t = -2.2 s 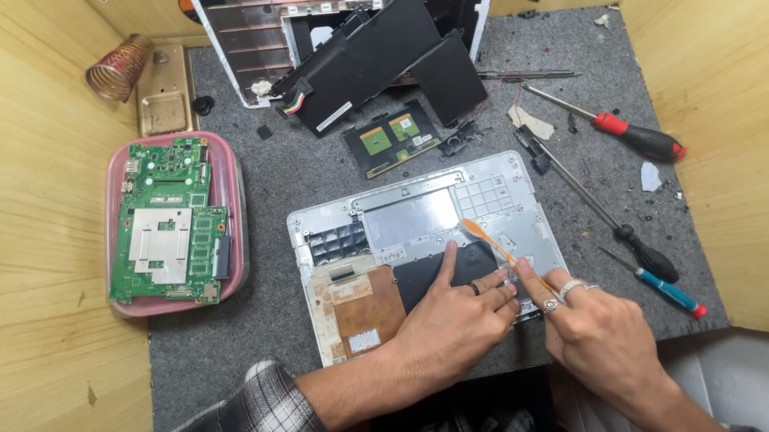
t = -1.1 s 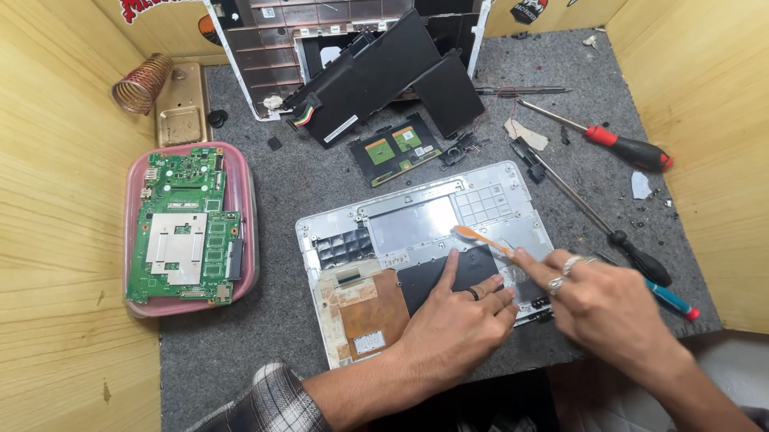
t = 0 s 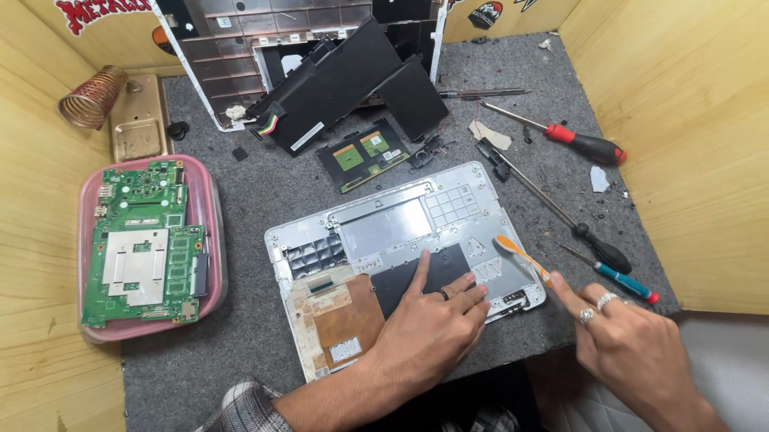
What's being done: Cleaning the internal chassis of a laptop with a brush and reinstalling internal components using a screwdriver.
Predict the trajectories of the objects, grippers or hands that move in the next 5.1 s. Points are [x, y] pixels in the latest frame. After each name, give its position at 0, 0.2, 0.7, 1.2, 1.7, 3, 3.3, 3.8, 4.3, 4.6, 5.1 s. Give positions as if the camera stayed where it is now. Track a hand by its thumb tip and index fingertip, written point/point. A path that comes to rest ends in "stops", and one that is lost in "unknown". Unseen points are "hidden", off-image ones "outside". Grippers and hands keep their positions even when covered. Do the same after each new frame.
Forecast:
orange and white toothbrush: [546, 275] [528, 246] [547, 261] [555, 248] [537, 236] stops
small teal screwdriver with red cap: [610, 274] [610, 274] [610, 274] [610, 274] [616, 275] [536, 262] [533, 258] [518, 252] stops
left hand: [484, 323]/[482, 308] [484, 326]/[483, 311] [487, 326]/[474, 315] [503, 308]/[478, 312] [503, 324]/[481, 308] [497, 315]/[477, 310] stops
right hand: [592, 319]/[553, 277] [564, 287]/[533, 243] [573, 299]/[548, 261] [565, 275]/[557, 241] [606, 282]/[603, 270] [523, 261]/[503, 234] stops

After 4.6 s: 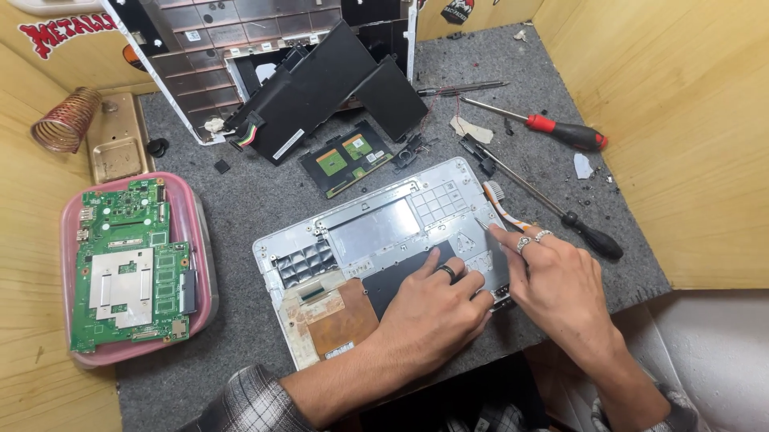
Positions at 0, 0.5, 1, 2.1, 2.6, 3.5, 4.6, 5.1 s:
small teal screwdriver with red cap: [505, 246] [499, 247] [502, 248] [492, 246] [496, 245] [538, 314] [528, 271] [463, 269]
left hand: [490, 309]/[470, 305] [491, 308]/[470, 304] [489, 309]/[470, 305] [488, 309]/[471, 304] [488, 314]/[470, 306] [486, 273]/[476, 258] [532, 393]/[486, 367] [487, 344]/[489, 353]
right hand: [511, 254]/[494, 228] [510, 252]/[492, 227] [508, 251]/[492, 226] [501, 256]/[489, 228] [498, 249]/[485, 225] [539, 289]/[516, 266] [503, 266]/[489, 242] [461, 266]/[442, 243]

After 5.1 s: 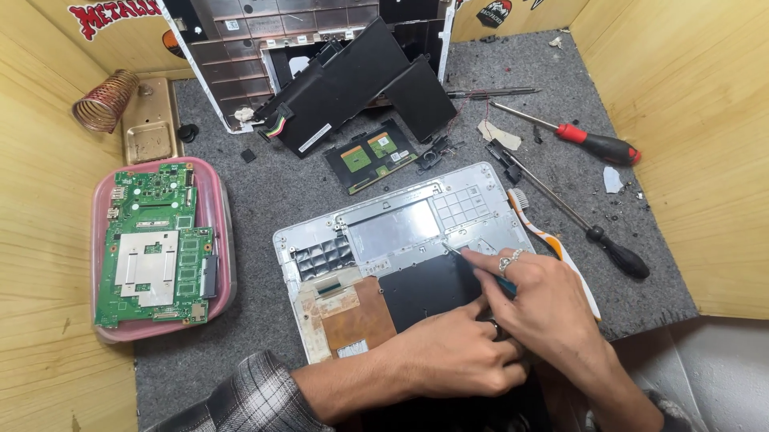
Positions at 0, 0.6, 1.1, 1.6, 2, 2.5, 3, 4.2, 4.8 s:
small teal screwdriver with red cap: [497, 278] [496, 261] [496, 268] [488, 269] [486, 270] [487, 272] [483, 267] [489, 230] [488, 229]
left hand: [503, 355]/[505, 365] [487, 313]/[492, 309] [485, 319]/[497, 302] [483, 316]/[494, 299] [484, 318]/[495, 292] [488, 322]/[496, 293] [484, 325]/[493, 296] [488, 317]/[499, 305] [488, 314]/[495, 305]
right hand: [482, 274]/[464, 250] [501, 269]/[476, 245] [495, 280]/[472, 249] [493, 279]/[473, 248] [491, 281]/[470, 248] [493, 285]/[470, 249] [492, 283]/[467, 245] [498, 236]/[513, 239] [470, 237]/[504, 236]

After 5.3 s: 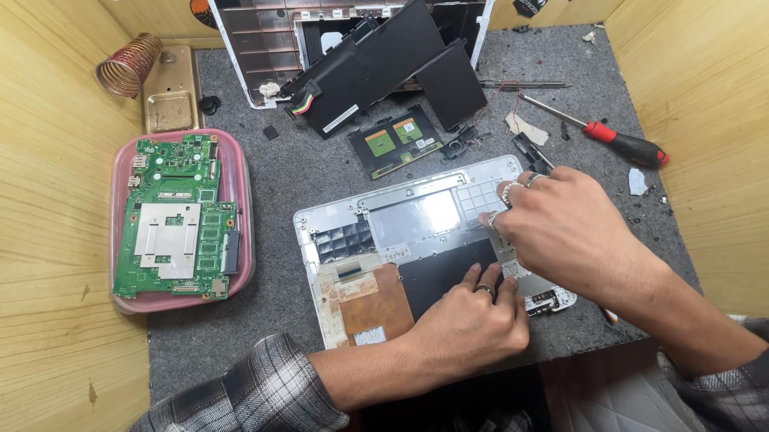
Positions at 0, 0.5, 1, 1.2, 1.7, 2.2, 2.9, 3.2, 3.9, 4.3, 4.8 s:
small teal screwdriver with red cap: [511, 222] [512, 219] [516, 222] [513, 221] [516, 218] [512, 216] [657, 370] [612, 382] [624, 374] [618, 376] [668, 341]
right hand: [527, 226]/[500, 230] [485, 227]/[538, 229] [501, 228]/[518, 230] [521, 224]/[527, 232] [518, 226]/[521, 229] [483, 225]/[505, 220] [623, 353]/[608, 334] [603, 374]/[591, 383] [613, 376]/[605, 352] [612, 388]/[604, 359] [653, 347]/[639, 320]

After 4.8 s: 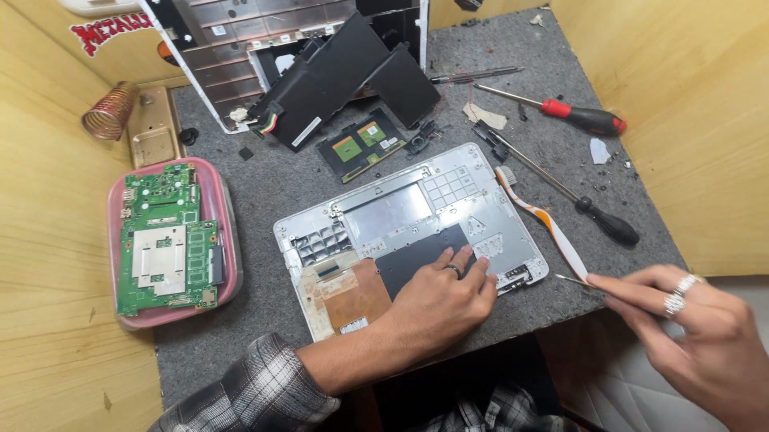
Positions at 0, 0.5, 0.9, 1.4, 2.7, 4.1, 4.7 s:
small teal screwdriver with red cap: [620, 295] [492, 193] [486, 190] [488, 190] [621, 156] [547, 239] [551, 274]
small pale blue cloth scrap: [598, 151] [598, 151] [598, 151] [598, 151] [598, 151] [496, 221] [496, 228]
left hand: [475, 287]/[487, 277] [471, 287]/[481, 277] [471, 284]/[480, 276] [470, 284]/[482, 275] [473, 282]/[484, 276] [499, 236]/[495, 228] [504, 242]/[507, 233]
right hand: [609, 303]/[591, 279] [481, 208]/[455, 207] [476, 202]/[451, 204] [479, 203]/[451, 207] [607, 161]/[620, 158] [532, 238]/[510, 228] [537, 266]/[517, 261]

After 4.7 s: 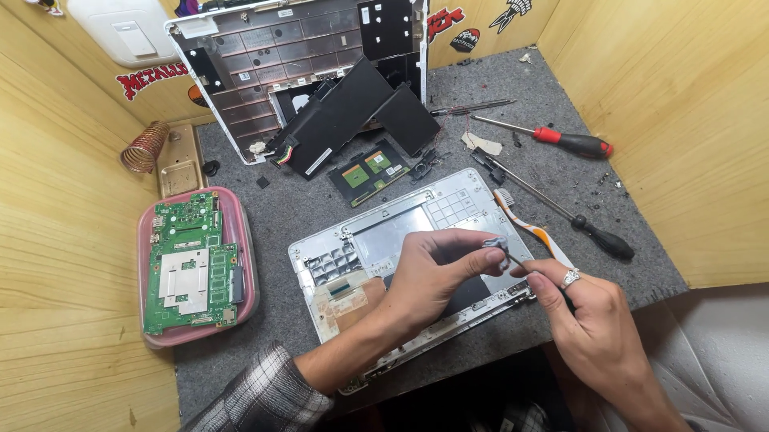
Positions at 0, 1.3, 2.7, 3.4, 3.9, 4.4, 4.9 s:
small teal screwdriver with red cap: [548, 286] [552, 300] [557, 259] [449, 239] [453, 210] [436, 222] [439, 226]
small pale blue cloth scrap: [496, 247] [505, 257] [515, 264] [477, 242] [456, 230] [436, 237] [438, 240]
left hand: [501, 255]/[504, 248] [511, 265]/[507, 260] [505, 259]/[506, 261] [473, 341]/[480, 315] [473, 341]/[482, 310] [473, 344]/[483, 316] [470, 345]/[482, 319]
right hand: [535, 279]/[516, 275] [537, 300]/[511, 308] [514, 276]/[523, 242] [454, 240]/[441, 236] [451, 225]/[453, 222] [430, 233]/[450, 228] [434, 233]/[435, 229]

